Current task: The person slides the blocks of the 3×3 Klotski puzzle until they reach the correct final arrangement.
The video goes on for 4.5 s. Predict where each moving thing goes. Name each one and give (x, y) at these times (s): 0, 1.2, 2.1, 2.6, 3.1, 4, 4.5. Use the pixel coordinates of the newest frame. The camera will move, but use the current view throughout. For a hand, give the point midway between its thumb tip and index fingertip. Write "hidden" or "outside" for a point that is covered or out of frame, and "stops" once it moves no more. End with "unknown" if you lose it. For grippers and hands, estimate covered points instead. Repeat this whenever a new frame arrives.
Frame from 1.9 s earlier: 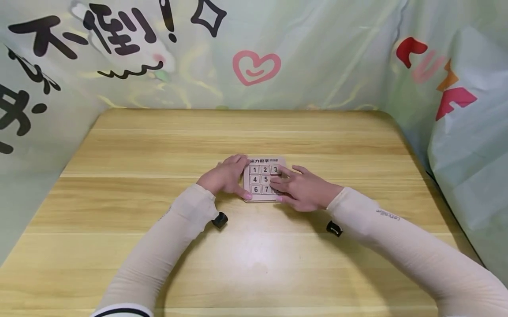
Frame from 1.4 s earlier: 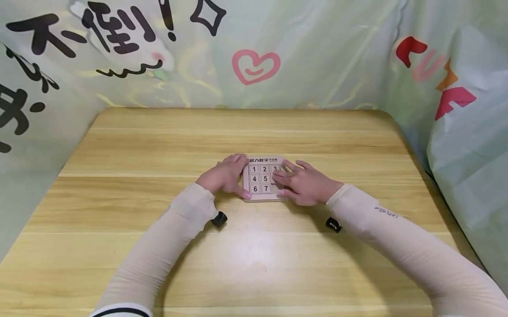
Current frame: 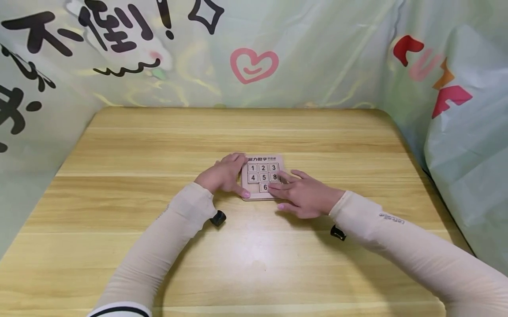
number 5 puzzle tile: (264, 177) (262, 178) (253, 178) stops
number 6 puzzle tile: (265, 188) (264, 187) (264, 187) (264, 187) (265, 187) (274, 188) (275, 188)
number 8 puzzle tile: (275, 177) hidden (264, 178) stops
right hand: (277, 200) (265, 190) (268, 189) (279, 193) (272, 199) (276, 195) (273, 188)

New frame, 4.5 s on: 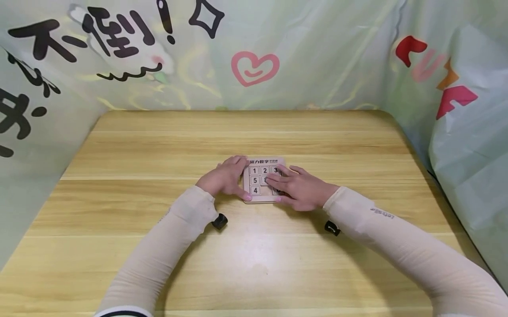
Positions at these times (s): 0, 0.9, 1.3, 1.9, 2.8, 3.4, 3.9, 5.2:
number 4 puzzle tile: (255, 190) (255, 190) (255, 190) (255, 190) (255, 190) (266, 190) (276, 190) hidden
number 6 puzzle tile: (277, 190) hidden hidden hidden (277, 189) (276, 179) (276, 180) (265, 180)
number 8 puzzle tile: (266, 180) (266, 180) (266, 180) (256, 181) stops
right hand: (275, 190) (274, 196) (261, 197) (261, 193) (280, 200) (276, 202) (279, 195) (257, 199)

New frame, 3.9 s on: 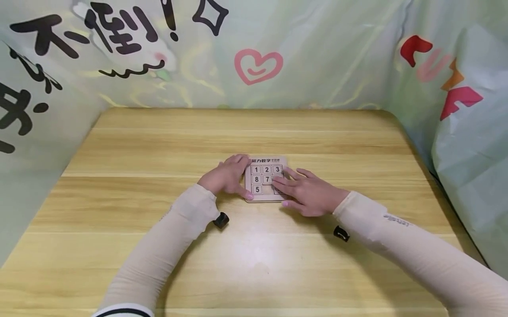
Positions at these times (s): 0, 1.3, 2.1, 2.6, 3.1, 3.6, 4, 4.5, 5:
number 4 puzzle tile: (278, 189) hidden (279, 188) (278, 179) (278, 178) (278, 178) hidden hidden hidden
number 5 puzzle tile: (257, 189) (257, 189) (257, 189) (257, 189) (257, 189) (266, 189) stops
number 6 puzzle tile: (278, 180) (268, 179) (268, 179) (268, 179) (268, 179) (268, 179) (268, 179) (267, 180) (257, 180)
number 7 puzzle tile: (268, 180) (268, 180) (268, 180) (268, 180) (278, 188) hidden hidden hidden hidden
number 8 puzzle tile: (256, 180) (256, 180) (256, 180) (256, 180) (256, 180) (256, 180) (257, 183) (258, 190) (258, 190)
right hand: (282, 194) (260, 198) (286, 194) (281, 191) (287, 199) (273, 201) (262, 194) (270, 193) (270, 191)

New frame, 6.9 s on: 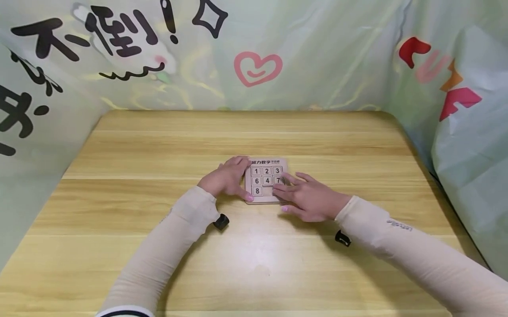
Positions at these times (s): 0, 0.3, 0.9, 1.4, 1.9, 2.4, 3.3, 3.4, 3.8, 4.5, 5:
number 4 puzzle tile: (268, 180) (268, 180) (268, 181) (268, 181) (257, 181) stops
number 5 puzzle tile: (278, 190) (278, 190) (279, 191) (279, 191) hidden hidden (269, 191) (269, 191) (269, 191) (269, 191) (268, 184)
number 8 puzzle tile: (257, 191) (258, 191) (264, 191) (269, 191) (269, 191) (269, 190) (268, 180) (268, 180) (268, 180) (279, 180) (279, 180)
right hand: (281, 200) (266, 202) (265, 194) (274, 193) (270, 189) (280, 200) (275, 202) (276, 199) (285, 199) (286, 191) (277, 195)

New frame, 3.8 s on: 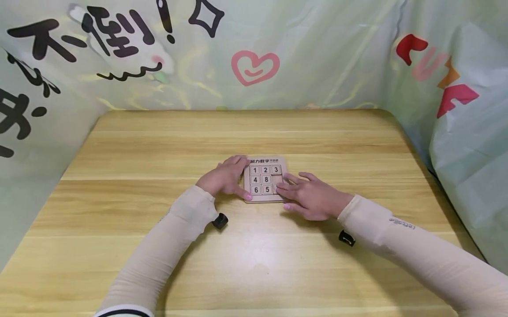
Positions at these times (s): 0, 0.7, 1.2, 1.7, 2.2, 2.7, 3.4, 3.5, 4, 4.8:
number 7 puzzle tile: (279, 188) (278, 189) hidden hidden hidden (278, 189) (278, 189) (278, 189) (278, 189) (267, 190)
number 8 puzzle tile: (266, 180) (277, 179) stops
right hand: (283, 198) (284, 190) (275, 194) (266, 195) (265, 203) (287, 200) (280, 191) (285, 191) (286, 200) (282, 195)

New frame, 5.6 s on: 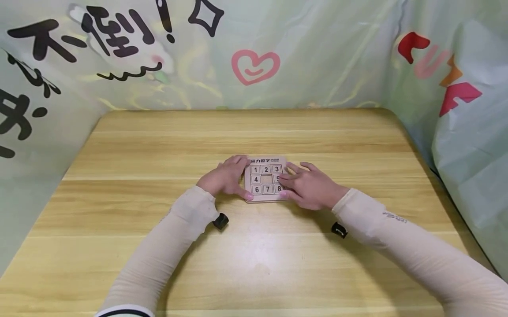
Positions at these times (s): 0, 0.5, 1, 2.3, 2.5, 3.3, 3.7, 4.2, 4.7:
number 6 puzzle tile: (257, 189) (257, 189) (267, 189) (267, 189) (267, 189) (267, 189) (267, 185) (267, 179) (267, 179)
number 7 puzzle tile: (268, 189) (267, 179) (266, 179) (266, 179) (265, 180) (256, 179) stops
right hand: (282, 188) (270, 189) (277, 198) (266, 197) (265, 189) (269, 189) unknown

